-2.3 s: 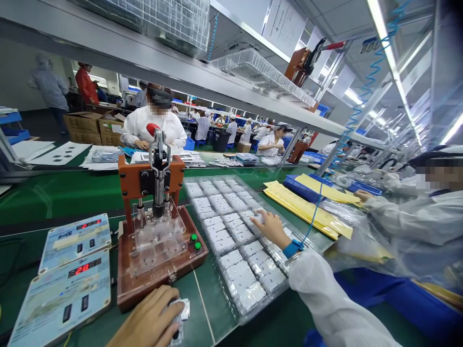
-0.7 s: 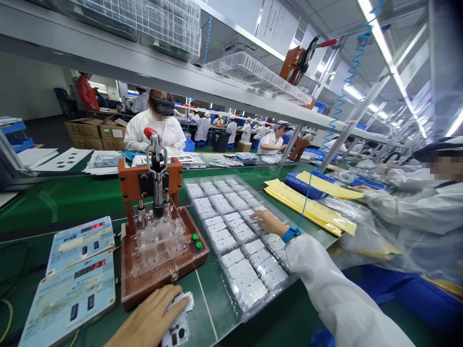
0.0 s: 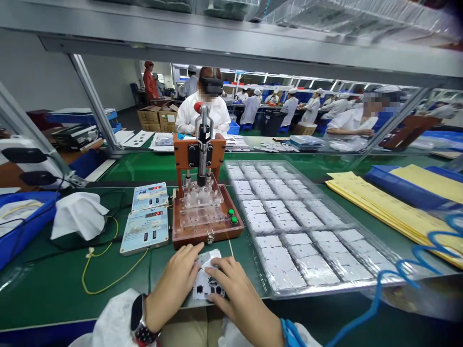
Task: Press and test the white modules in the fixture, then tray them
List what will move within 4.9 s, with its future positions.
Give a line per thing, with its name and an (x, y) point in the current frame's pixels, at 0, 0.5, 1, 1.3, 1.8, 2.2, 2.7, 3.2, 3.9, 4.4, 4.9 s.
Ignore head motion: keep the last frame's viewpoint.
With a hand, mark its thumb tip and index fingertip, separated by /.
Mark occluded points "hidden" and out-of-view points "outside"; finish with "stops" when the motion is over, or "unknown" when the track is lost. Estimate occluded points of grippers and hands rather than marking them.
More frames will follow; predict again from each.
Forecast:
white circuit module: (201, 282) (187, 242) (189, 223) (192, 222) (189, 217) (190, 216) stops
white circuit module: (216, 286) (211, 282) (230, 233) (220, 211) (216, 208) (214, 214) stops
red-handled fixture lever: (199, 108) (199, 108) (199, 108) (199, 108) (199, 108) (199, 108) (199, 108) (199, 108) (200, 107) (199, 108) (200, 82)
left hand: (197, 260)/(206, 245) (187, 239)/(189, 237) (182, 220)/(193, 226) (194, 210)/(202, 208) (192, 226)/(193, 203) (192, 223)/(193, 203) (194, 217)/(196, 201) (194, 218)/(196, 202) (197, 220)/(197, 206) (192, 217)/(197, 199) (180, 211)/(187, 201)
right hand: (214, 295)/(204, 274) (221, 285)/(210, 279) (242, 235)/(230, 232) (223, 201)/(213, 203) (228, 212)/(218, 215) (215, 222)/(208, 205) (211, 217)/(206, 206) (223, 200)/(213, 197) (188, 99)/(188, 105) (191, 100)/(190, 105) (185, 82)/(187, 74)

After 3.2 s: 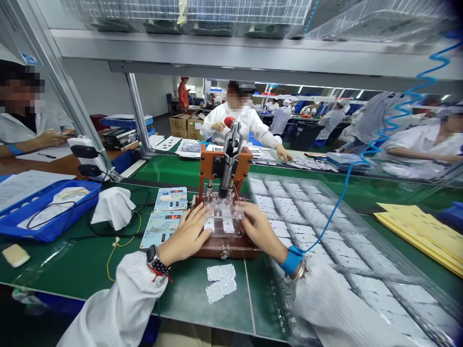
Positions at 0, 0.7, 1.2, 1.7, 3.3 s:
red-handled fixture lever: (229, 122) (230, 120) (229, 121) (233, 98) (230, 178)
left hand: (210, 229)/(214, 212) (213, 231)/(215, 217) (209, 227)/(216, 209) (198, 219)/(205, 209) (166, 241)/(172, 204)
right hand: (242, 215)/(232, 210) (220, 113)/(219, 119) (222, 114)/(221, 119) (221, 99)/(223, 92) (289, 218)/(293, 203)

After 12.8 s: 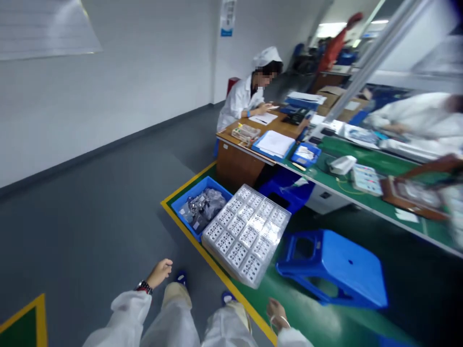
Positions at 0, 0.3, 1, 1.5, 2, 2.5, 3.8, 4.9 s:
empty clear plastic tray: (247, 231) (247, 231) (248, 235) (261, 231) (259, 225) (257, 221) (259, 218) (258, 215)
left hand: (174, 263)/(173, 265) (192, 244)/(191, 247) (209, 228)/(211, 226) (208, 230)/(211, 225) (209, 232)/(209, 230) stops

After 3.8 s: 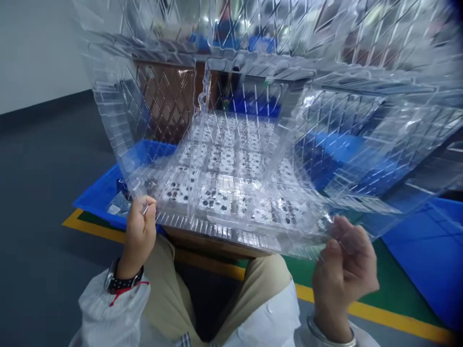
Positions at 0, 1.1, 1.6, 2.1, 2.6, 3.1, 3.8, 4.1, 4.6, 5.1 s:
empty clear plastic tray: (260, 87) (254, 85) (268, 82) (260, 34) (255, 79) (230, 113) (208, 74) (208, 61) (181, 38) (192, 83)
left hand: (152, 205)/(155, 204) (152, 206)/(154, 208) (153, 210)/(157, 211) (150, 199)/(153, 206) (155, 226)/(153, 201) (162, 217)/(151, 197) (163, 220)/(149, 203) (164, 219)/(151, 204) (170, 222)/(155, 203) (163, 225)/(140, 210)
right hand: (331, 240)/(359, 227) (330, 240)/(355, 227) (332, 242)/(364, 230) (354, 241)/(410, 228) (332, 198)/(348, 178) (316, 174)/(321, 157) (315, 133)/(323, 111) (320, 129)/(327, 105) (328, 102)/(336, 61) (294, 135)/(301, 117)

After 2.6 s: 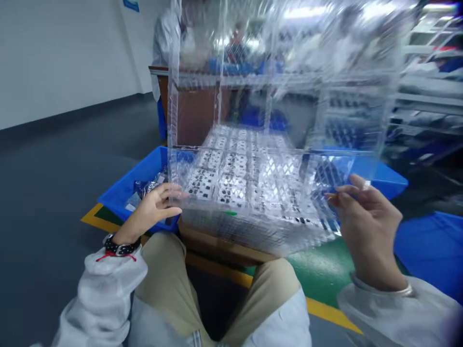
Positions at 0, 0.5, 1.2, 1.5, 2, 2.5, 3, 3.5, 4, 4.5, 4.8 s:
empty clear plastic tray: (271, 96) (247, 122) (232, 92) (234, 82) (216, 67) (218, 98) (241, 160) (239, 153) (256, 156) stops
clear tape strip with label: (230, 213) (230, 213) (230, 213) (230, 213) (230, 213) (230, 213) (230, 213) (225, 212) (221, 214) stops
left hand: (184, 208)/(181, 190) (188, 204)/(177, 188) (188, 207)/(175, 193) (188, 207)/(176, 195) (193, 209)/(178, 194) (187, 212)/(167, 198) (187, 205)/(170, 197) (189, 212)/(177, 211) (192, 224)/(187, 222) (196, 243)/(191, 237) (183, 234)/(184, 228)
right hand: (338, 194)/(352, 178) (324, 175)/(328, 161) (321, 139)/(328, 122) (326, 136)/(330, 117) (330, 114)/(334, 86) (304, 141)/(309, 127) (306, 180)/(303, 166) (221, 197)/(225, 198) (231, 180)/(233, 180) (191, 223)/(188, 233) (200, 224)/(197, 238)

